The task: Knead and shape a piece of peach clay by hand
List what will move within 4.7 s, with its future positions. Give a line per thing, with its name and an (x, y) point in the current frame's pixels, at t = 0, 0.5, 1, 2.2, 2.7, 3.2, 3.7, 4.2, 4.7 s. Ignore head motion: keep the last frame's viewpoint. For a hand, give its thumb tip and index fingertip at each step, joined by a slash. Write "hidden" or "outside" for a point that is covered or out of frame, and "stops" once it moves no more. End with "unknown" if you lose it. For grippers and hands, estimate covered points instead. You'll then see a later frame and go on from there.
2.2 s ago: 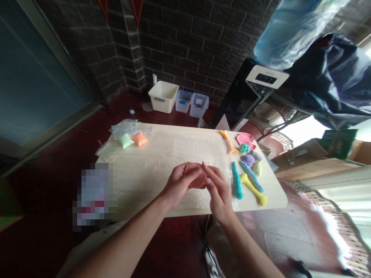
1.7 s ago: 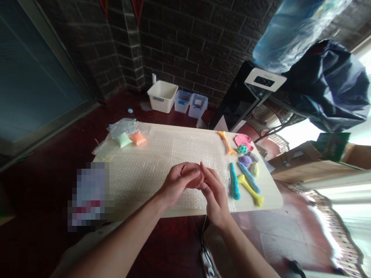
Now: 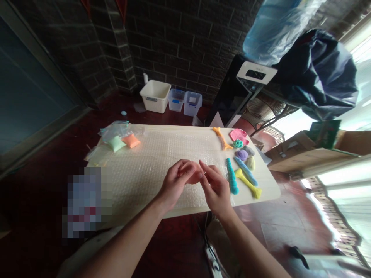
left hand: (197, 167)/(197, 171) (196, 168)/(195, 172) (196, 168)/(195, 173) (202, 174)/(199, 176) (202, 174)/(199, 176) (199, 172)/(196, 176) (198, 170)/(196, 175) stops
right hand: (200, 175)/(199, 161) (198, 178)/(196, 162) (197, 182)/(198, 161) (201, 181)/(201, 162) (200, 182)/(199, 162) (195, 184)/(196, 163) stops

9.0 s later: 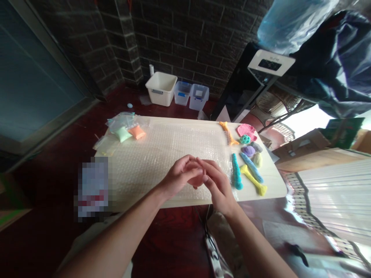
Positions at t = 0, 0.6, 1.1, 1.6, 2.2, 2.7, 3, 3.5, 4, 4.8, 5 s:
peach clay piece: (197, 175) (204, 170) (204, 166) (207, 170) (207, 171) (206, 173) (203, 174) (198, 163) (205, 168) (212, 169) (211, 171)
left hand: (204, 169)/(200, 167) (205, 168)/(202, 156) (205, 168)/(203, 160) (205, 173)/(204, 169) (208, 171)/(206, 165) (206, 173)/(205, 169) (201, 170)/(205, 166) (198, 166)/(201, 162) (203, 169)/(202, 161) (211, 170)/(212, 165) (208, 168)/(211, 166)
right hand: (205, 176)/(197, 160) (198, 187)/(206, 156) (207, 171)/(209, 159) (209, 172)/(205, 169) (213, 166)/(210, 165) (206, 171)/(204, 164) (207, 167)/(204, 165) (206, 160)/(203, 156) (210, 168)/(210, 164) (219, 164)/(215, 164) (216, 165)/(212, 166)

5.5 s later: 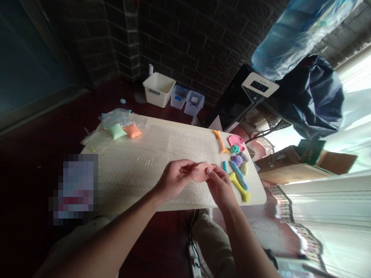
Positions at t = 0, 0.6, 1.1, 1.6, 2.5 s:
peach clay piece: (201, 172) (206, 177) (201, 182) (198, 175) (197, 179)
left hand: (202, 173)/(202, 171) (208, 176)/(207, 178) (205, 171)/(207, 178) (205, 168)/(201, 173) (201, 164)/(198, 177)
right hand: (207, 169)/(204, 170) (211, 176)/(218, 158) (205, 177)/(206, 161) (203, 178)/(206, 161) (199, 184)/(204, 162)

